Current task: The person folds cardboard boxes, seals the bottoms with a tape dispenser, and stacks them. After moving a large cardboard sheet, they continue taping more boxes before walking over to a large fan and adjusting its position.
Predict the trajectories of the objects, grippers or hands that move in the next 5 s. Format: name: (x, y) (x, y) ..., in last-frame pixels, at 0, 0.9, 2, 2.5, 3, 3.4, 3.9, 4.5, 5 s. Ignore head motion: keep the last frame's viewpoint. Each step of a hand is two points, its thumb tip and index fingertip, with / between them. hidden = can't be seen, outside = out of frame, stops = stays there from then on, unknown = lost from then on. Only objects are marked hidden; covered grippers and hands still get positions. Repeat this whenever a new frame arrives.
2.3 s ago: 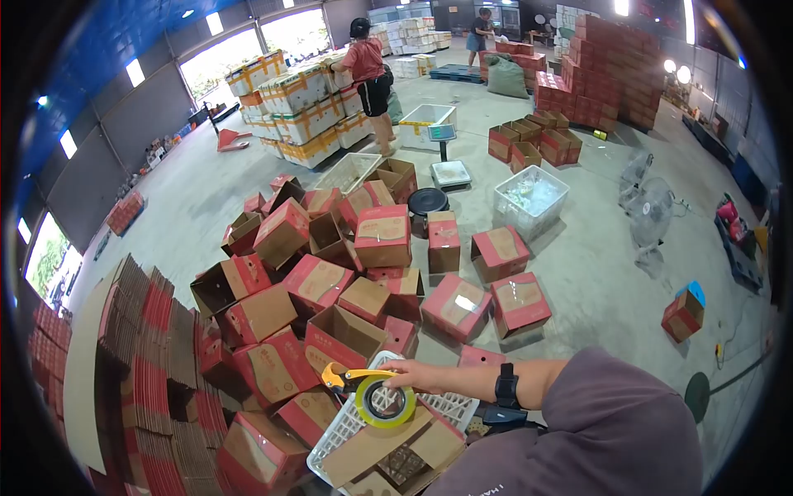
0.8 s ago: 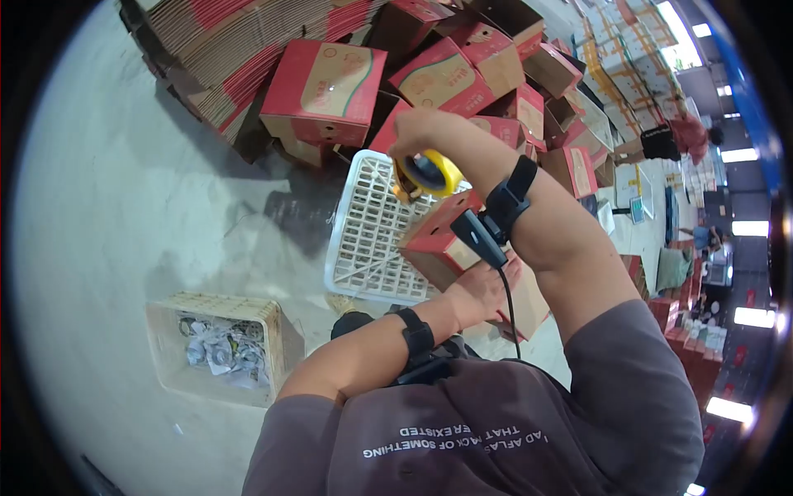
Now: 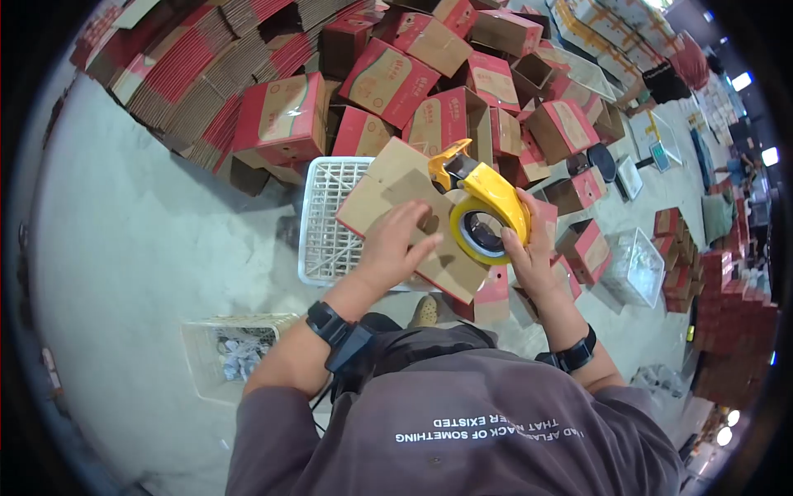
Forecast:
yellow tape dispenser: (483, 211) (420, 192) (541, 178) (386, 151) (522, 280) (480, 256) (516, 149) (429, 242) (402, 247)
red and brown cardboard box: (421, 217) (427, 230) (436, 222) (401, 220) (435, 201) (454, 201) outside stops
left hand: (442, 252)/(437, 211) (362, 199)/(357, 197) (382, 247)/(350, 214) (400, 279)/(414, 228) (407, 268)/(423, 220) (390, 213)/(366, 173) (427, 230)/(424, 198) (246, 309)/(247, 302) (209, 291)/(209, 282)
right hand: (500, 234)/(518, 194) (439, 225)/(438, 180) (548, 189)/(559, 168) (357, 134)/(372, 123) (511, 277)/(525, 261) (477, 264)/(483, 246) (530, 166)/(523, 156) (442, 248)/(443, 251) (390, 171)/(405, 164)

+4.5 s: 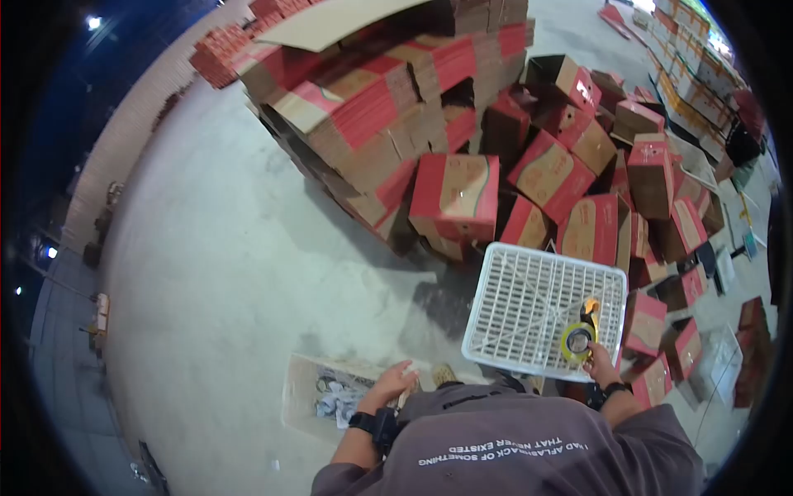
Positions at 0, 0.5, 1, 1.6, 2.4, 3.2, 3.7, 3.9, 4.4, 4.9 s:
large plain cardboard sheet: (341, 21) (341, 21) (341, 21) (360, 14) (295, 74) (256, 105) (196, 229) (182, 271) (199, 253) (230, 84)
left hand: (418, 374)/(411, 366) (380, 349)/(375, 339) (310, 295)/(316, 287) (252, 256)/(258, 252) (203, 116)/(222, 114) (207, 158)/(217, 155) (200, 261)/(207, 258) (207, 295)/(214, 294) (229, 299)/(235, 299) (216, 160)/(223, 161)
right hand: (589, 343)/(588, 345) (582, 277)/(589, 271) (436, 95)/(435, 97) (343, 23)/(351, 31) (227, 131)/(237, 125) (235, 114)/(248, 103) (221, 206)/(226, 205) (221, 224)/(225, 222) (217, 182)/(224, 180) (257, 79)/(264, 72)

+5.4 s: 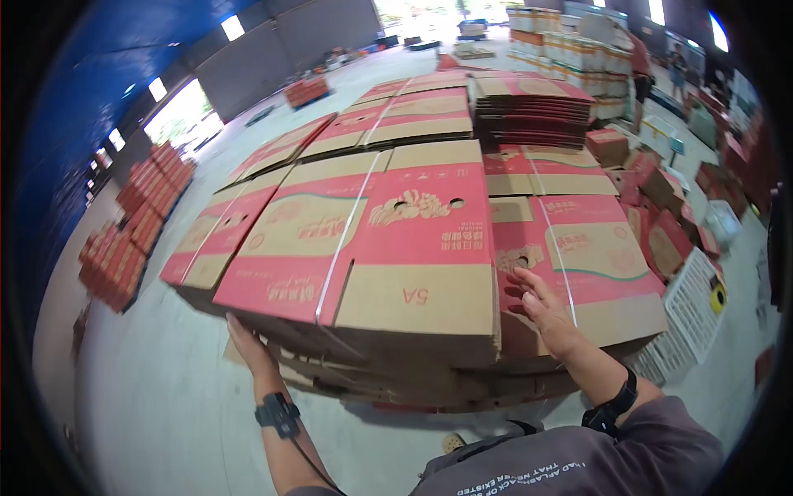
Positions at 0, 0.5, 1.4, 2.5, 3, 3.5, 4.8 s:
bundle of flattened red and brown boxes: (365, 254) (398, 264) (648, 371) (713, 348) (705, 293) (724, 292) (750, 285)
white plastic strap: (347, 236) (368, 247) (619, 362) (716, 356) (726, 327) (733, 301) hidden
left hand: (230, 319)/(232, 311) (240, 361)/(249, 338) (636, 407)/(635, 380) (695, 322)/(691, 320) (727, 273)/(712, 254) (735, 280)/(723, 265) (766, 272)/(757, 258)
right hand: (525, 296)/(515, 271) (545, 257)/(516, 267) unknown

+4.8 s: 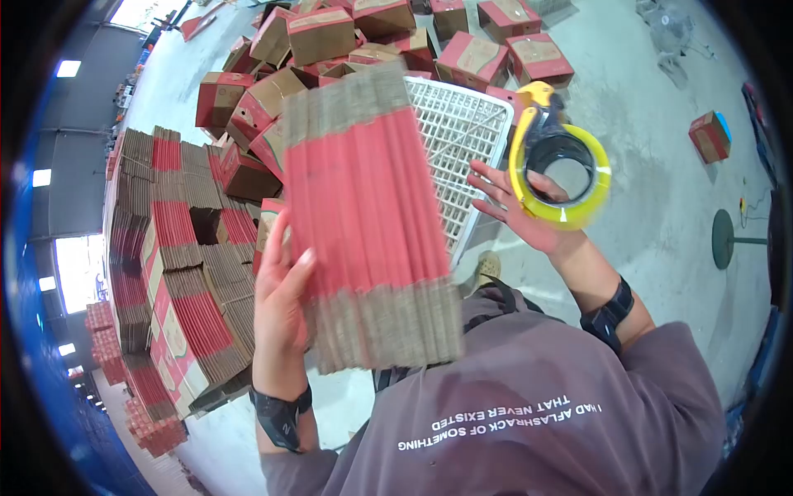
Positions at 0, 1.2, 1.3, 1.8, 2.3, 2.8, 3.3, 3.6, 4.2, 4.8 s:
yellow tape dispenser: (556, 161) (576, 133) (574, 111) (427, 119) (416, 106) (416, 106) (416, 106) (416, 106) (434, 94) (444, 96)
bundle of flattened red and brown boxes: (369, 221) (394, 180) (390, 182) (346, 162) (360, 153) stops
white plastic strap: hidden (387, 180) (401, 179) (360, 161) (372, 161) (370, 164) (383, 183) hidden hidden hidden
left hand: (312, 254)/(289, 213) (309, 215)/(324, 215) (328, 217)/(331, 214) (369, 188)/(379, 186) (391, 178)/(391, 175) (384, 179)/(377, 169) (387, 196)/(396, 199) (410, 392)/(409, 393) (338, 234)/(327, 233) (316, 215)/(306, 210)
right hand: (535, 174)/(492, 154) (564, 140)/(549, 134) (571, 119)/(559, 114) (436, 116)/(437, 94) (390, 147)/(377, 128) (374, 164)/(371, 161) (384, 163)/(382, 159) (430, 88)/(429, 68) (441, 94)/(436, 89) (459, 92)/(449, 93)

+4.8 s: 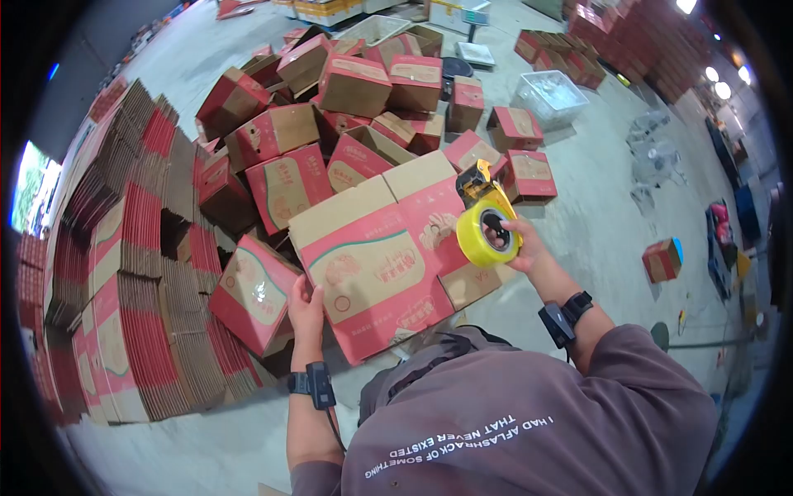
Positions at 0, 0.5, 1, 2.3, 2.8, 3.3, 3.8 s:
yellow tape dispenser: (487, 221) (488, 253) (477, 253) (514, 218) (488, 151) (384, 156) (480, 89)
red and brown cardboard box: hidden hidden hidden (444, 267) (444, 235) (459, 261) (453, 257)
left hand: (319, 286)/(305, 275) (445, 215)/(440, 199) (367, 233)/(371, 227) (244, 291)/(235, 277) (273, 285)/(255, 259) (504, 288)/(505, 253) (565, 269)/(569, 207)
right hand: (504, 224)/(492, 220) (510, 241)/(480, 252) (500, 248)/(470, 261) (563, 254)/(530, 165) (526, 188)/(501, 128) (419, 174)/(381, 132) (505, 82)/(489, 54)

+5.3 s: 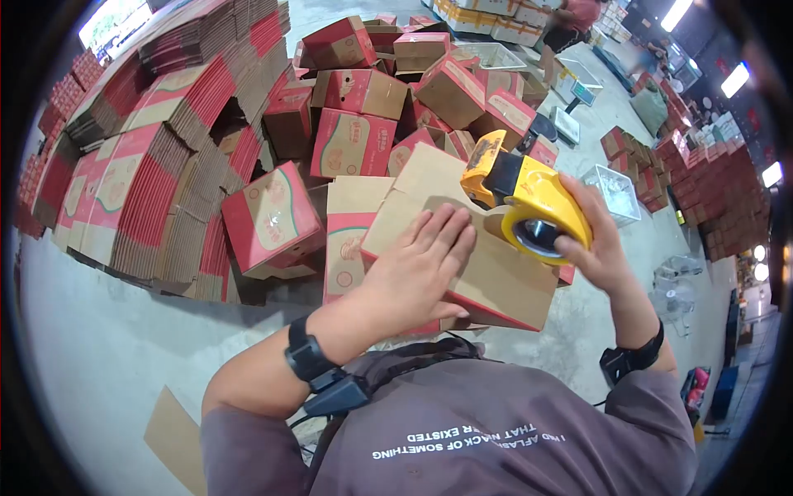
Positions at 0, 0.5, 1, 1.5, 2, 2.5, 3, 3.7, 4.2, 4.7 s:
yellow tape dispenser: (529, 201) (324, 154) (422, 159) (570, 293) (569, 151) (429, 178) (573, 315) (512, 265) (550, 278) (579, 251)
red and brown cardboard box: (461, 242) (465, 257) (478, 250) (454, 228) (481, 242) (490, 281) (515, 239) (376, 152) stops
red and brown cardboard box: hidden hidden hidden hidden hidden hidden hidden (414, 251) (426, 303) (500, 277)
left hand: (465, 299)/(467, 224) (458, 299)/(458, 235) (457, 305)/(457, 255) (482, 293)/(486, 248) (444, 337)/(459, 286) (483, 333)/(498, 280) (514, 321)/(530, 265) (359, 276)/(332, 253) (282, 234)/(287, 215) (325, 202)/(308, 172)
right hand: (556, 242)/(565, 178) (285, 161)/(303, 137) (397, 153)/(404, 120) (566, 308)/(560, 282) (559, 139)/(565, 128) (402, 172)/(401, 156) (566, 314)/(567, 292) (524, 276)/(517, 268) (566, 296)/(570, 258) (584, 283)/(579, 229)

